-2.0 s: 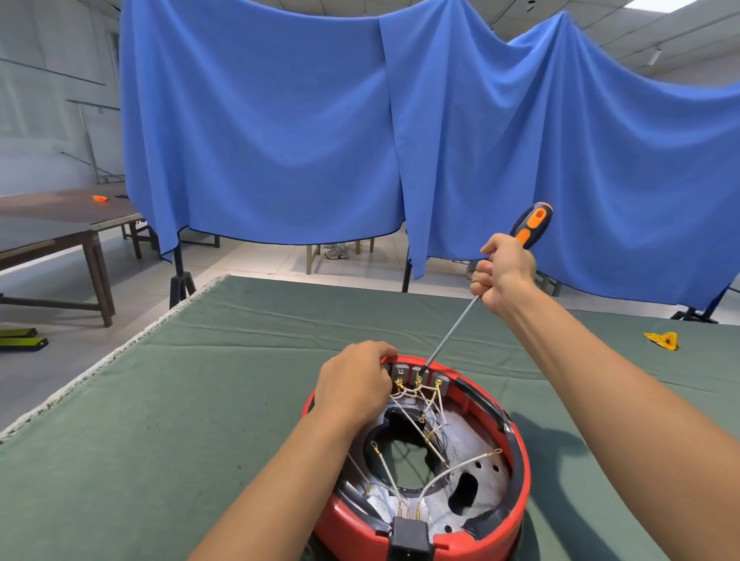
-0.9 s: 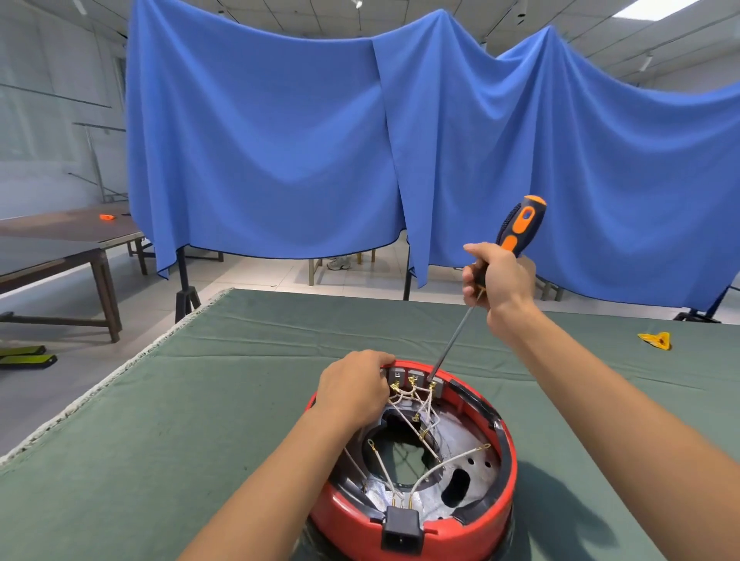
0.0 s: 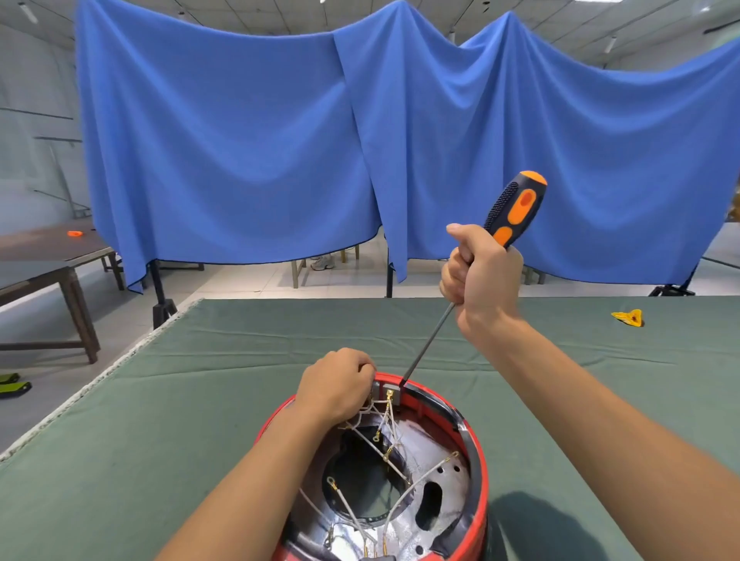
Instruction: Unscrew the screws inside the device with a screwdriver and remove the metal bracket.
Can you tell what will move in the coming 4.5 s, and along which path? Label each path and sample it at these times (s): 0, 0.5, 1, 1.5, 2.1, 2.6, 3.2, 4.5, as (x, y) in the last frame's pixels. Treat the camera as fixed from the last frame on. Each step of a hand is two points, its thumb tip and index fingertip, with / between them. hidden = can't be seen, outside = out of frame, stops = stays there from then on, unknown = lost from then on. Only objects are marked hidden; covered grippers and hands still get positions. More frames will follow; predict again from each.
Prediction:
black and orange screwdriver: (491, 241) (472, 243) (474, 238) (457, 261) (468, 274) (542, 303) (465, 336) (501, 370)
round red cooker body: (372, 480) (371, 483) (373, 484) (378, 483) (370, 480) (370, 480) (370, 480) (355, 462)
white wire with brass terminals: (390, 416) (390, 416) (390, 416) (390, 416) (390, 416) (370, 459) (401, 359) (460, 365)
left hand: (363, 364)/(373, 374) (366, 360)/(373, 372) (365, 361)/(368, 380) (364, 360)/(370, 377) (359, 383)/(379, 390) (375, 397)/(377, 399) (382, 322)/(386, 326) (368, 361)/(368, 351)
right hand: (446, 230)/(480, 262) (426, 232)/(457, 261) (436, 242)/(461, 254) (422, 273)/(444, 278) (431, 274)/(433, 298) (515, 277)/(496, 316) (419, 334)/(423, 319) (471, 367)/(477, 365)

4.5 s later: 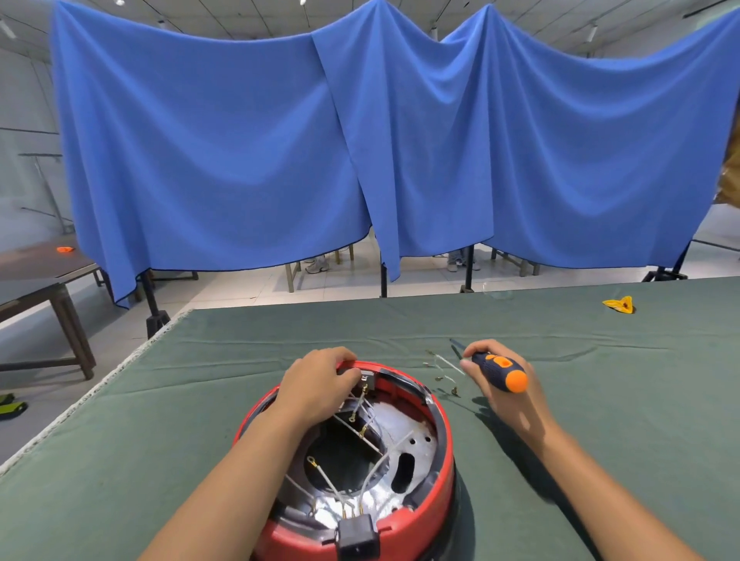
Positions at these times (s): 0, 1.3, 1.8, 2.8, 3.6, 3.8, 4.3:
black and orange screwdriver: (491, 365) (483, 304) (481, 319) (497, 281) (482, 299) stops
round red cooker body: (346, 468) (357, 459) (358, 465) (361, 466) (358, 471) stops
white wire with brass terminals: (449, 363) (443, 395) stops
left hand: (357, 365)/(358, 354) (336, 371)/(346, 362) stops
right hand: (461, 365)/(466, 363) (450, 309)/(461, 324) (445, 320)/(457, 334) (463, 285)/(479, 301) (448, 307)/(463, 321) (449, 304)/(464, 320) (444, 303)/(459, 316)

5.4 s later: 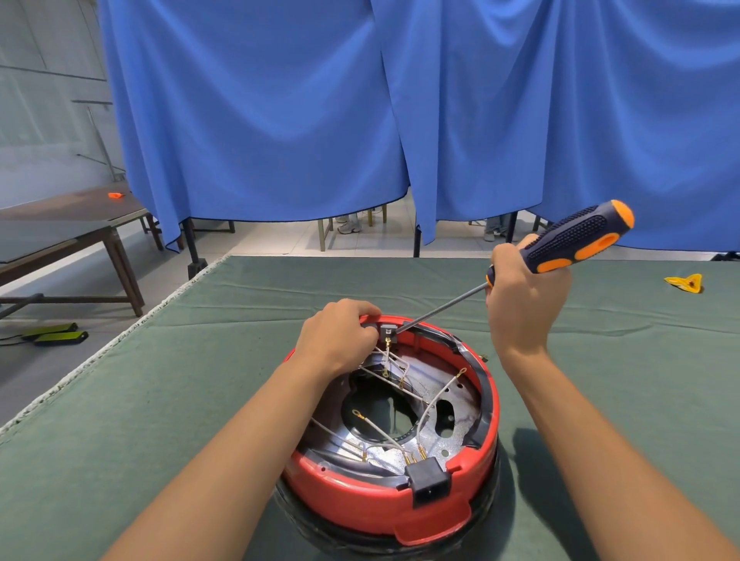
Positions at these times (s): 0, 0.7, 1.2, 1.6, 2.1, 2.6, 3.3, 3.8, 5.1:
black and orange screwdriver: (533, 257) (516, 229) (524, 239) (531, 241) (538, 243) (596, 243) (564, 252) (613, 245) (530, 253)
short white wire with brass terminals: (387, 357) (387, 357) (387, 357) (387, 357) (387, 357) (387, 357) (419, 316) (441, 287) hidden
left hand: (370, 328)/(383, 309) (371, 328)/(383, 309) (370, 328)/(382, 309) (370, 329)/(383, 309) (371, 329)/(384, 309) (408, 326)/(401, 343) (415, 359)/(413, 356) (439, 284)/(437, 287) (359, 353)/(358, 329)
right hand: (496, 257)/(515, 274) (489, 239)/(502, 254) (492, 237)/(505, 255) (499, 242)/(518, 255) (504, 251)/(525, 264) (559, 237)/(576, 256) (529, 249)/(541, 268) (573, 216)/(565, 235) (495, 235)/(497, 253)

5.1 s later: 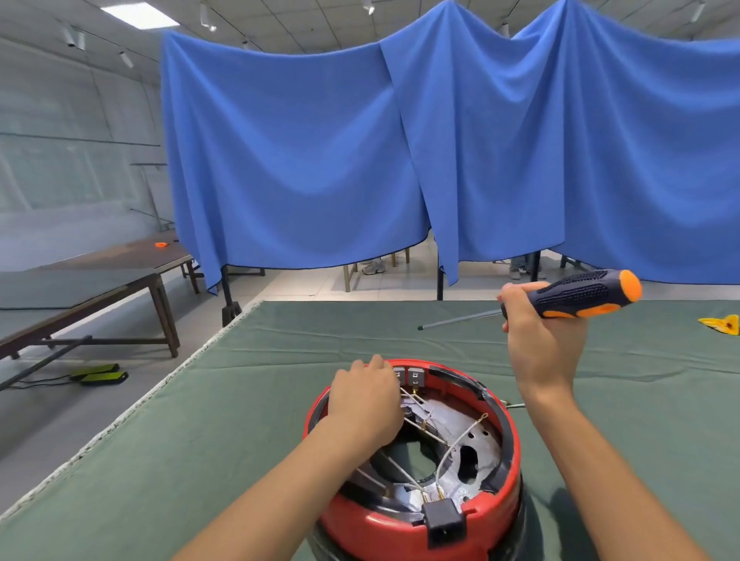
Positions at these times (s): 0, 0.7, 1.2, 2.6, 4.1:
black and orange screwdriver: (541, 302) (538, 318) (539, 316) (558, 302) (544, 302)
round red cooker body: (413, 465) (410, 433) (408, 431) (408, 439) (406, 447)
left hand: (384, 396)/(383, 372) (392, 374)/(417, 339) (394, 369)/(420, 341) (402, 375)/(422, 364) (401, 381)/(423, 365)
right hand: (507, 285)/(509, 302) (508, 308)/(511, 327) (504, 310)/(508, 328) (527, 300)/(519, 317) (512, 297)/(521, 320)

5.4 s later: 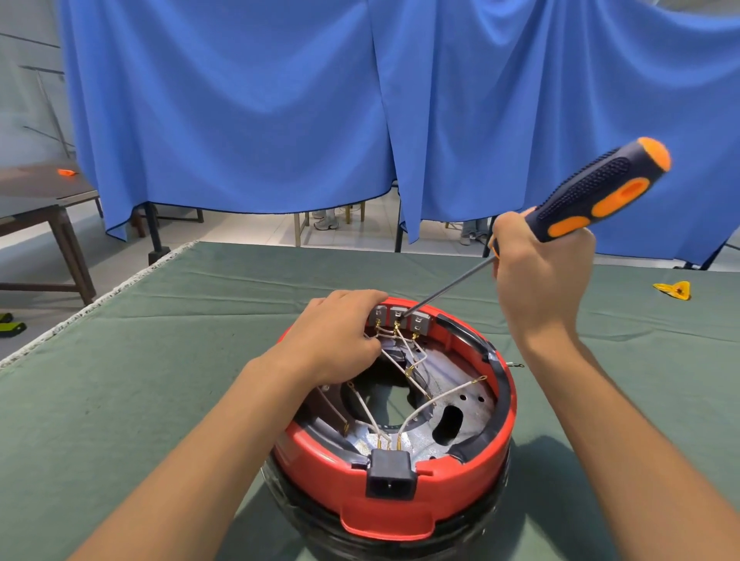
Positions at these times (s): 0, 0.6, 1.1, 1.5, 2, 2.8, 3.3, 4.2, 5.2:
black and orange screwdriver: (540, 226) (491, 163) (468, 172) (567, 234) (557, 237) (487, 188) (586, 234) (527, 207) (553, 234)
left hand: (382, 333)/(391, 290) (368, 334)/(390, 295) (371, 333)/(389, 296) (377, 332)/(391, 298) (377, 333)/(391, 299) (372, 332)/(392, 299) (373, 331)/(390, 302) (378, 347)/(376, 277) (369, 336)/(383, 286)
right hand: (501, 224)/(513, 258) (460, 173)/(462, 190) (442, 183)/(444, 196) (526, 216)/(513, 240) (519, 218)/(501, 245) (460, 196)/(460, 205) (545, 210)/(538, 233) (500, 201)/(491, 234) (554, 191)/(539, 222)

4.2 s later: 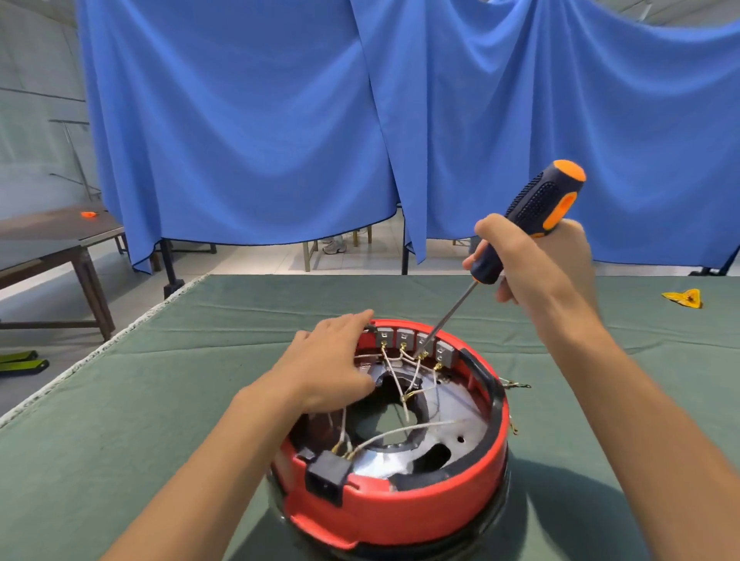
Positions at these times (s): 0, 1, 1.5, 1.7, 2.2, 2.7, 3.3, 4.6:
black and orange screwdriver: (509, 231) (532, 257) (521, 275) (515, 279) (499, 278) (483, 248) (510, 249) (509, 252)
round red cooker body: (390, 437) (384, 450) (392, 440) (392, 441) (394, 443) (399, 448) stops
left hand: (379, 372)/(375, 303) (370, 361)/(382, 311) (362, 363)/(368, 309) (364, 364)/(370, 311) (360, 366)/(371, 327) (368, 370)/(373, 330) (376, 365)/(387, 317) (369, 350)/(388, 317)
right hand: (483, 226)/(477, 259) (531, 216)/(516, 247) (526, 241)/(511, 265) (521, 244)/(503, 269) (501, 245)/(480, 266) (490, 204)/(482, 236) (514, 207)/(516, 234) (510, 211)/(516, 236)

